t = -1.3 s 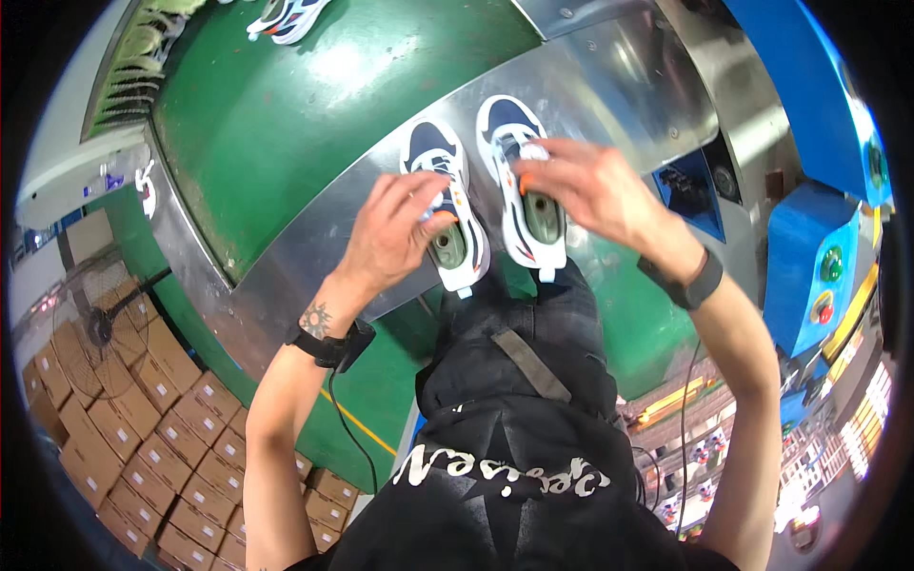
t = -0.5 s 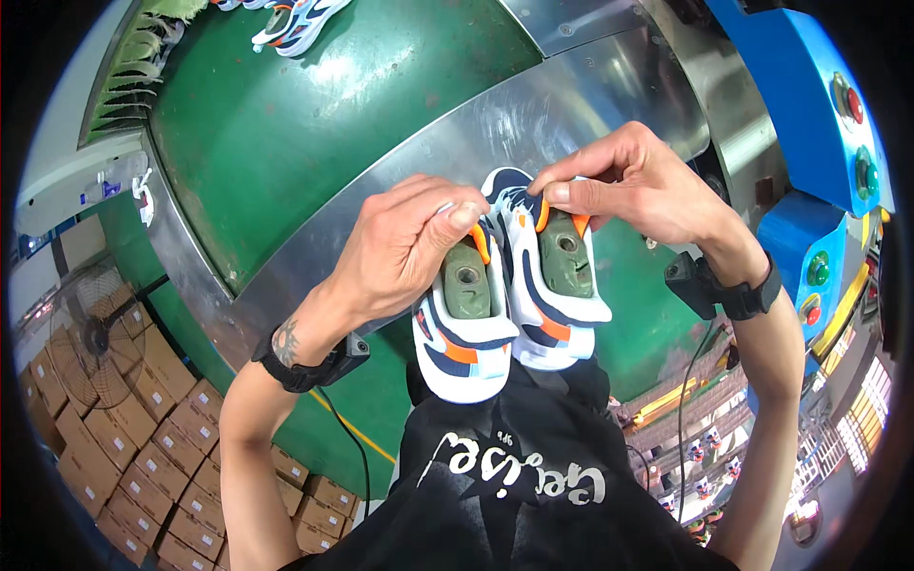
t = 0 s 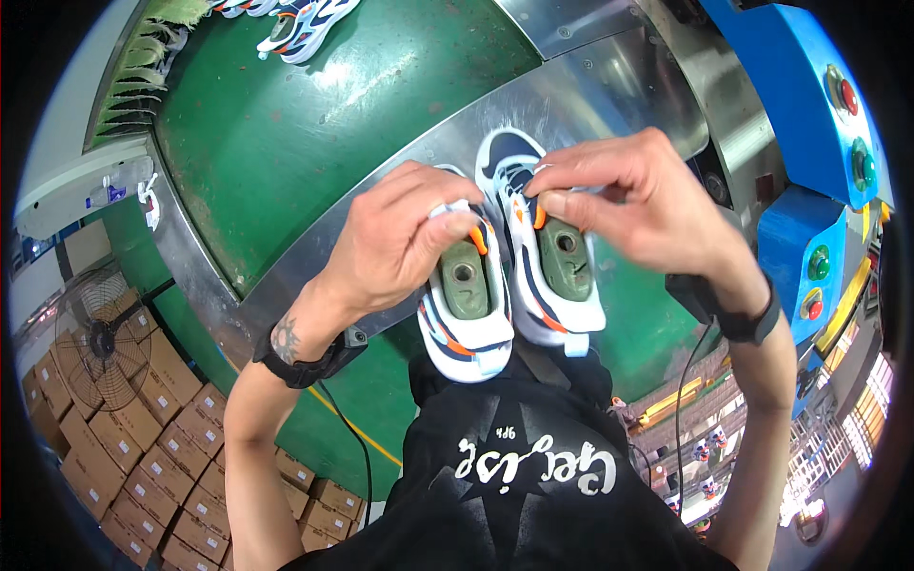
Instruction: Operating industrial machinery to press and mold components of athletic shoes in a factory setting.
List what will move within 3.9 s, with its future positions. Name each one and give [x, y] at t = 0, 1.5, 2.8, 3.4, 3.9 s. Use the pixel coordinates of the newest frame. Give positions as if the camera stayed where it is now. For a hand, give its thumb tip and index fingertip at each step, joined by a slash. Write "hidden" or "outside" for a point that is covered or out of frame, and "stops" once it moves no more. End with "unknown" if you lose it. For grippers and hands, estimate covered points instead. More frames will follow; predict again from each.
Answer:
white and navy sneaker: [461, 283] [606, 559] [442, 204] [573, 466] [512, 559]
white and navy sneaker: [543, 243] [581, 517] [570, 329] [566, 555] [432, 556]
left hand: [474, 226]/[466, 199] outside/[642, 486] [470, 263]/[416, 211] [524, 467]/[556, 438] [486, 550]/[510, 544]
right hand: [556, 203]/[537, 196] [560, 491]/[593, 493] [546, 368]/[587, 334] [501, 562]/[552, 556] [425, 554]/[421, 563]

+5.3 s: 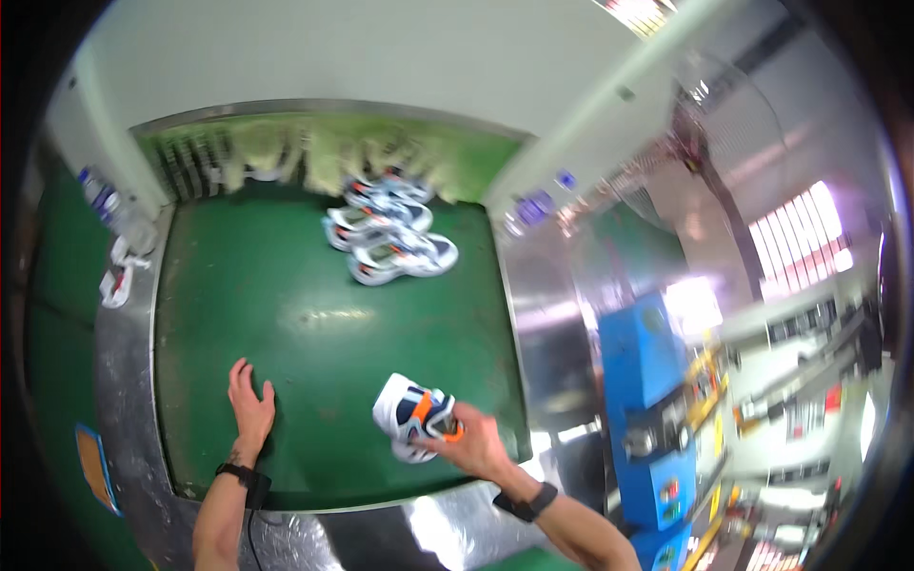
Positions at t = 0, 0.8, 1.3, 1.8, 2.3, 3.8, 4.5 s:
white and navy sneaker: [416, 417] outside [695, 532] [688, 532] [700, 544] stops
left hand: [270, 389]/[257, 370] outside outside outside [737, 520]/[743, 524] [837, 457]/[839, 452] [848, 434]/[853, 426]
right hand: [423, 445]/[436, 408] outside [693, 533]/[698, 534] [686, 531]/[694, 533] [732, 540]/[732, 536] [796, 485]/[794, 483] [795, 469]/[800, 467]

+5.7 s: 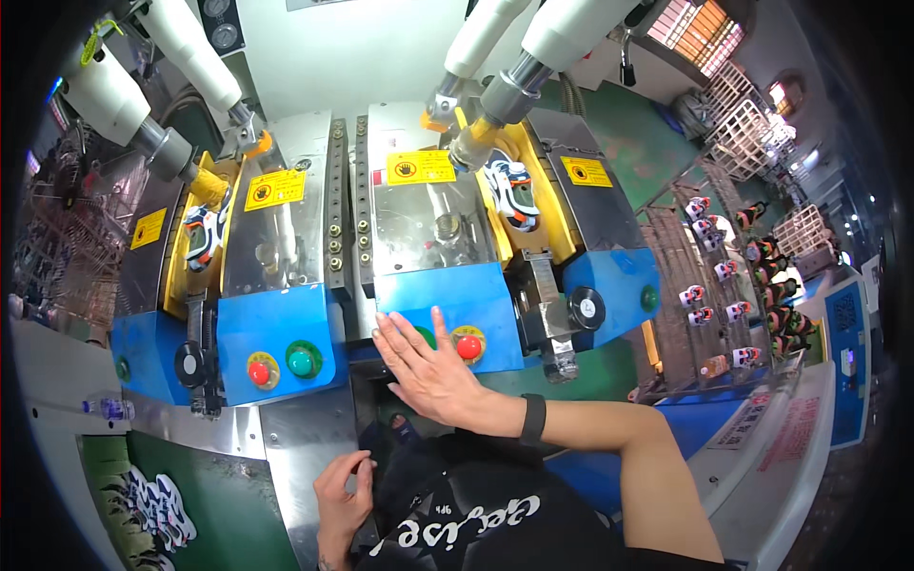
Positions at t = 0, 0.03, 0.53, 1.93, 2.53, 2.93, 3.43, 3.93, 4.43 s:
white and navy sneaker: [171, 511] [171, 511] [171, 511] [171, 511] [171, 511] [171, 511] [171, 511] [171, 511] [188, 522]
left hand: [367, 464]/[369, 456] [364, 465]/[365, 457] [374, 447]/[375, 442] [391, 438]/[393, 430] [364, 467]/[366, 461] [364, 451]/[366, 443] [353, 475]/[354, 467] [305, 569]/[300, 567] outside
right hand: [395, 384]/[381, 332] [393, 387]/[380, 334] [558, 321]/[552, 292] [450, 383]/[444, 331] [370, 453]/[353, 415] [389, 453]/[380, 430] [383, 478]/[371, 461] [332, 516]/[324, 502] [189, 513]/[172, 515]

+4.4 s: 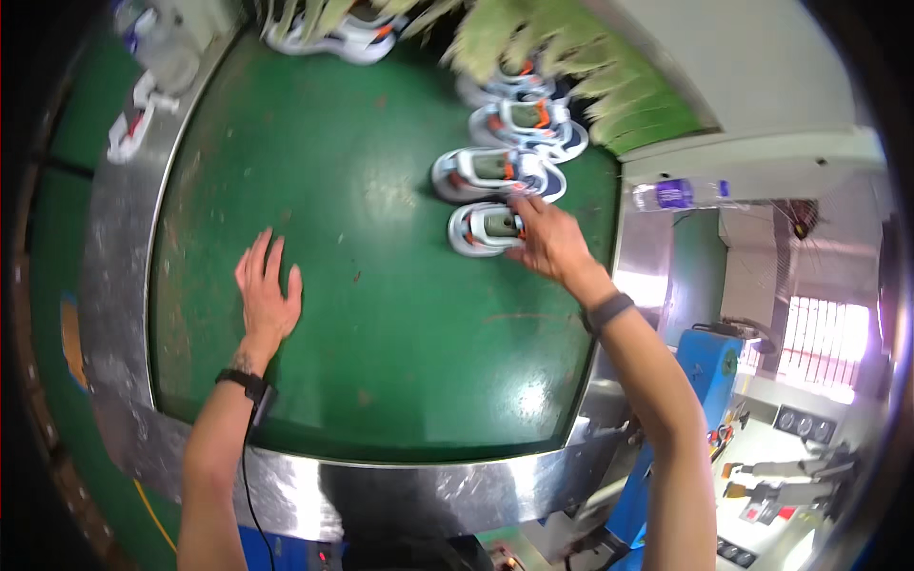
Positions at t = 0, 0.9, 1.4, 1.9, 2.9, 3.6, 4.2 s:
white and navy sneaker: [497, 230] [618, 565] [664, 527] [695, 475] [703, 415] [713, 423] [720, 429]
white and navy sneaker: [717, 431] [717, 431] [723, 430] [748, 411] [541, 473] stops
left hand: [292, 276]/[276, 246] outside/[607, 553] [710, 438]/[726, 405] [742, 416]/[750, 379] [539, 498]/[523, 466] [645, 481]/[673, 433] [635, 486]/[672, 444]
right hand: [520, 258]/[530, 214] outside [644, 567]/[654, 545] [707, 488]/[702, 477] [720, 410]/[713, 427] [719, 434]/[720, 436] [714, 441]/[713, 443]

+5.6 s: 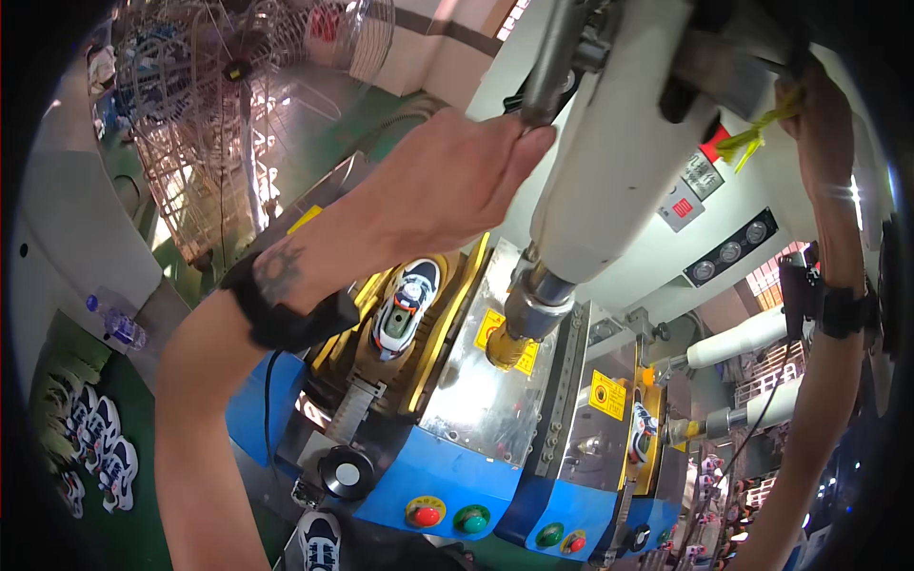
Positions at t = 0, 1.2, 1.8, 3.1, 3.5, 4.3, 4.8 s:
left hand: [544, 143]/[509, 156] [375, 508]/[369, 499] [392, 239]/[371, 184] [546, 148]/[503, 166] [544, 150]/[506, 170] [461, 145]/[462, 128] [417, 197]/[419, 180]
right hand: [772, 70]/[767, 70] [604, 546]/[601, 536] [649, 444]/[646, 438] [784, 55]/[770, 71] [795, 65]/[771, 58] [682, 154]/[666, 185] [620, 382]/[644, 330]

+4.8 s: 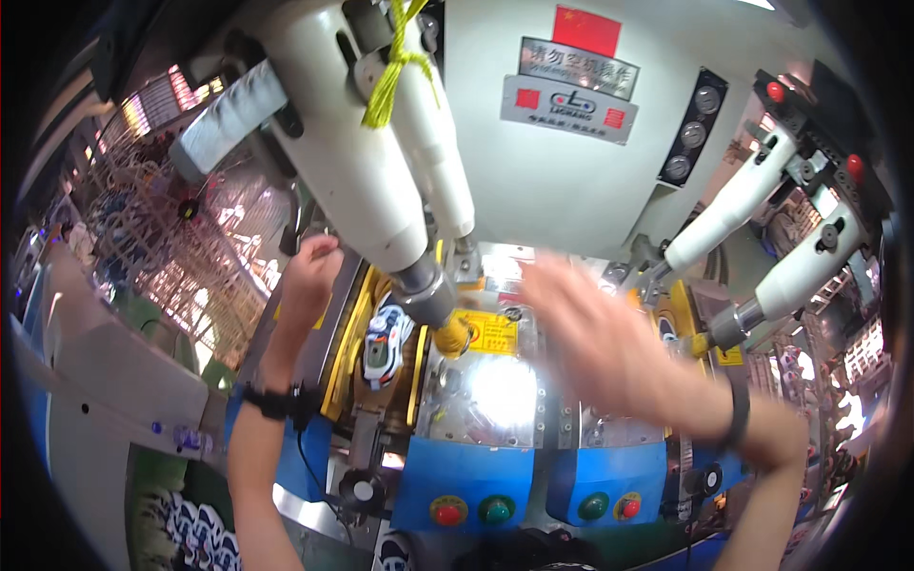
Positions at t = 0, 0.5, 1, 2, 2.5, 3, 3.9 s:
white and navy sneaker: [394, 552] [394, 552] [394, 552] outside outside outside hidden
white and navy sneaker: outside outside outside outside outside outside [733, 481]
left hand: [335, 254]/[333, 239] [394, 569]/[389, 561] outside outside outside outside [669, 483]/[635, 451]
right hand: [524, 352]/[522, 291] [488, 562]/[482, 534] outside outside outside outside [726, 506]/[724, 484]

